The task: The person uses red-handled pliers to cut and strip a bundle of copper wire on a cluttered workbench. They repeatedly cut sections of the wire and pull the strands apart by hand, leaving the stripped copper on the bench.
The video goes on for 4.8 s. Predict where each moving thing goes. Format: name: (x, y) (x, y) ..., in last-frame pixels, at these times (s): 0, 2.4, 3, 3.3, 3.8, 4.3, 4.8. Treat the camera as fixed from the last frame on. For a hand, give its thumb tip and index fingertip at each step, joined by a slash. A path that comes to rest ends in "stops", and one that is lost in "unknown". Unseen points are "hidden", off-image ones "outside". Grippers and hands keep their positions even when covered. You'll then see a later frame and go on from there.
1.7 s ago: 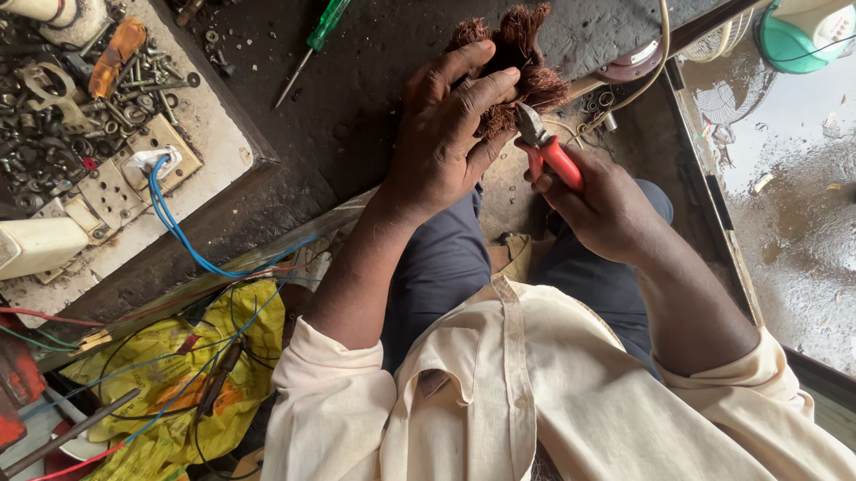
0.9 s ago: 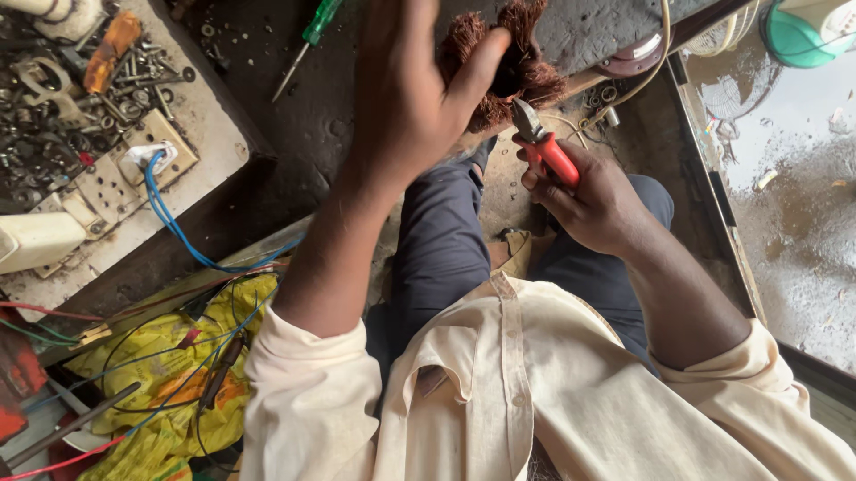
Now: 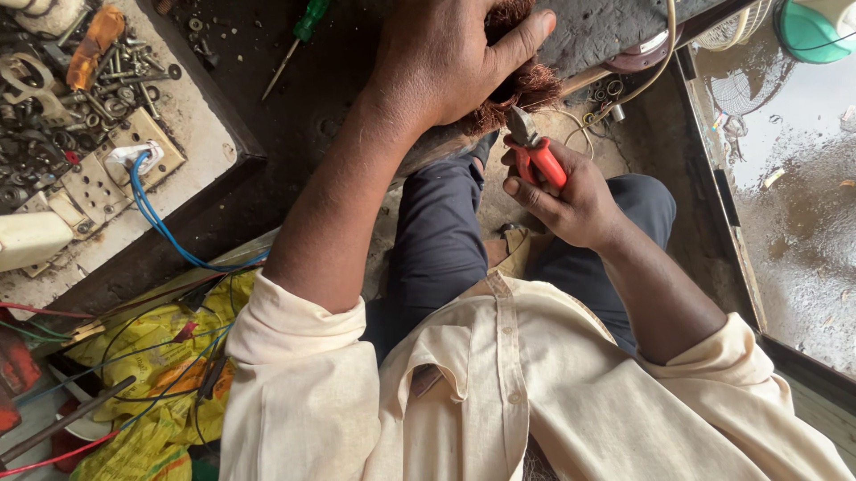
red-handled cutting pliers: (531, 151) (526, 143) (530, 135) (531, 141) (535, 131) (541, 127) (521, 127)
copper wire bundle on motor core: (514, 73) hidden (514, 53) stops
right hand: (508, 187)/(509, 156) (501, 157)/(501, 144) (526, 170)/(515, 141) (524, 175)/(517, 146) (530, 171)/(525, 155) (529, 168)/(532, 157) (503, 162)/(495, 154)

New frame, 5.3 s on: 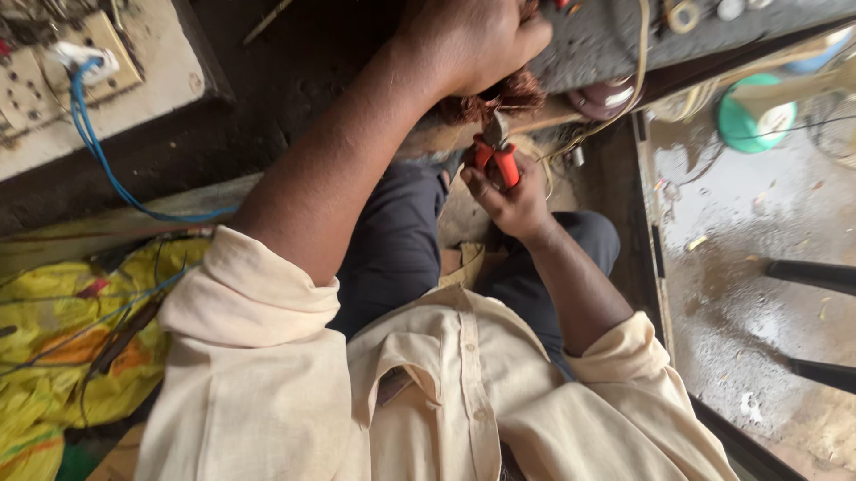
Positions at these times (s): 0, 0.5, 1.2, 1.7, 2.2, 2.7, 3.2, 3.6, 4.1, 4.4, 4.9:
red-handled cutting pliers: (498, 150) (497, 159) (581, 200) (497, 182) (611, 118) (619, 107) (613, 158) (539, 263) (504, 201) (512, 192) (521, 170)
copper wire bundle on motor core: (506, 88) (502, 103) (514, 88) (509, 64) (502, 69) (514, 66) (504, 69) (517, 95) (519, 89) stops
left hand: (540, 21)/(534, 19) (541, 26)/(510, 50) (580, 6)/(538, 4) (501, 133)/(503, 91) (514, 123)/(490, 91) (496, 116)/(497, 88) (501, 130)/(491, 98) (499, 144)/(494, 117) (500, 132)/(496, 109) stops
right hand: (468, 177)/(472, 163) (467, 146)/(479, 136) (541, 170)/(585, 155) (492, 147)/(522, 106) (541, 104)/(574, 79) (543, 103)/(571, 75) (552, 165)/(563, 148) (515, 296)/(515, 278) (494, 243)/(496, 220) (502, 233)/(503, 201) (514, 217)/(517, 193)

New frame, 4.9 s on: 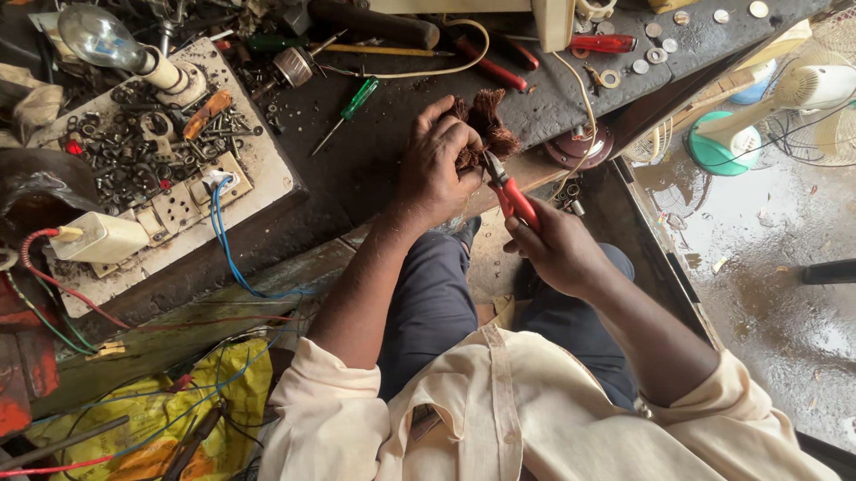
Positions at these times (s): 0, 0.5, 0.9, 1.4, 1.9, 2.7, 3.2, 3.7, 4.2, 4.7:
red-handled cutting pliers: (506, 188) (506, 185) (499, 181) (495, 176) (495, 174) (497, 183) (494, 183) (492, 190) (484, 199) (484, 214)
copper wire bundle on motor core: (483, 130) (478, 129) (473, 127) (472, 122) (473, 122) (487, 139) (488, 142) (489, 144) (472, 157) (472, 171)
left hand: (480, 168)/(474, 146) (478, 167)/(470, 146) (480, 168)/(465, 142) (473, 166)/(469, 142) (475, 167)/(471, 142) (511, 82)/(489, 78) (521, 82)/(481, 102) (523, 91)/(492, 105) (513, 103)/(481, 114) (517, 132)/(493, 138)
right hand: (509, 223)/(509, 209) (518, 219)/(521, 221) (507, 212)/(507, 215) (503, 205)/(498, 199) (496, 198)/(487, 197) (481, 211)/(476, 201) (480, 209)/(475, 202) (480, 217)/(472, 207) (470, 230)/(468, 223) (479, 245)/(460, 232)

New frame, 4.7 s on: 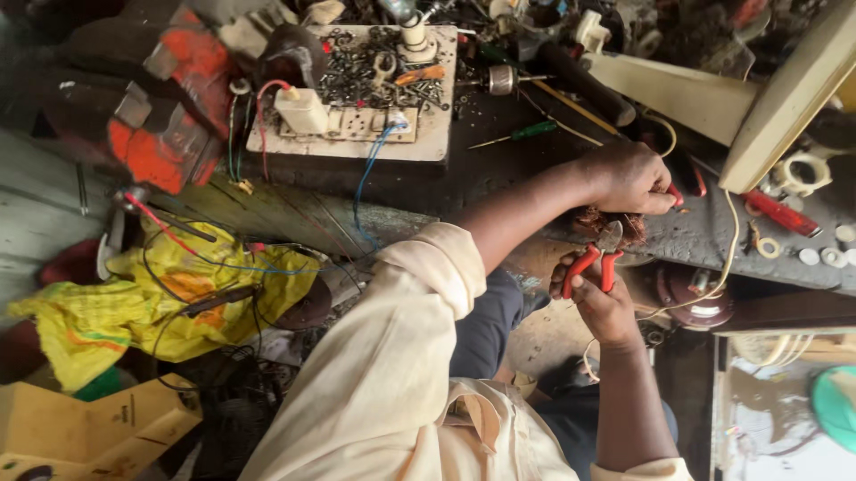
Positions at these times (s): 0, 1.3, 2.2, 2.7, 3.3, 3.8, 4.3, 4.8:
red-handled cutting pliers: (598, 258) (643, 231) (693, 166) (707, 166) stops
copper wire bundle on motor core: (609, 218) (656, 171) (661, 171) (650, 169) stops
left hand: (672, 206)/(645, 201) (639, 214)/(649, 184) (635, 201)/(641, 186) (639, 202)/(648, 180) (635, 205)/(641, 189) stops
right hand: (577, 281)/(565, 262) (663, 247)/(616, 228) (696, 191)/(712, 156) (651, 197)/(667, 173) (660, 190)/(667, 182) (662, 195)/(662, 179) (645, 211)/(658, 182) (658, 210)/(661, 182)

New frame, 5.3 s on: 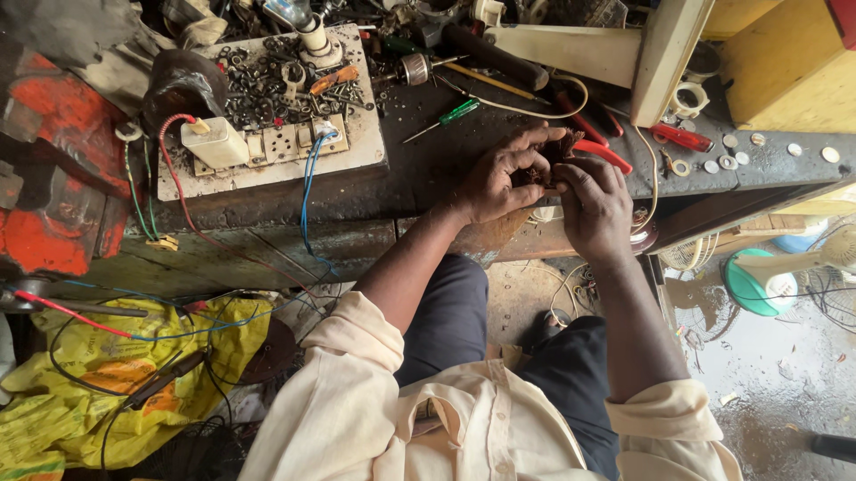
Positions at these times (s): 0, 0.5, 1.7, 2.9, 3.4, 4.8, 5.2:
left hand: (542, 194)/(542, 186) (556, 190)/(542, 178) (542, 184)/(543, 174) (553, 191)/(545, 172) (553, 191)/(540, 171) (537, 159)/(539, 159) (539, 161)/(539, 159)
right hand: (561, 181)/(559, 168) (562, 182)/(560, 166) (566, 187)/(572, 167) (561, 191)/(560, 168) (560, 192)/(557, 165) (558, 186)/(561, 167) (523, 286)/(542, 257)

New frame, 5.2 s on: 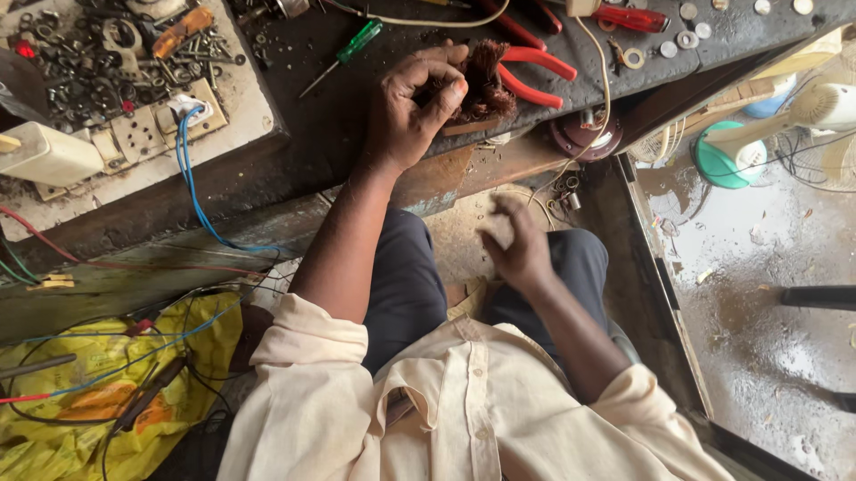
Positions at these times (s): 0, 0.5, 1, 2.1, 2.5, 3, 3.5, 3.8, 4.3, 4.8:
copper wire bundle on motor core: (479, 88) (486, 93) (486, 93) (467, 87) (449, 89) (460, 105) (470, 121) (478, 124) (472, 132) (477, 135)
left hand: (461, 85)/(461, 81) (465, 89)/(463, 74) (433, 99)/(472, 89) (449, 122)/(447, 91) (465, 140)/(419, 23) (440, 121)/(453, 69) (436, 153)/(460, 96) (491, 88)/(492, 57) (517, 64)/(476, 102) (513, 68)/(489, 85)
right hand: (480, 231)/(494, 196) (476, 269)/(479, 255) (468, 273)/(472, 257) (490, 238)/(495, 212) (473, 129)/(499, 84) (475, 148)/(488, 127) (459, 146)/(482, 115) (464, 139)/(480, 121) (468, 144)/(485, 160) (464, 144)/(499, 134)

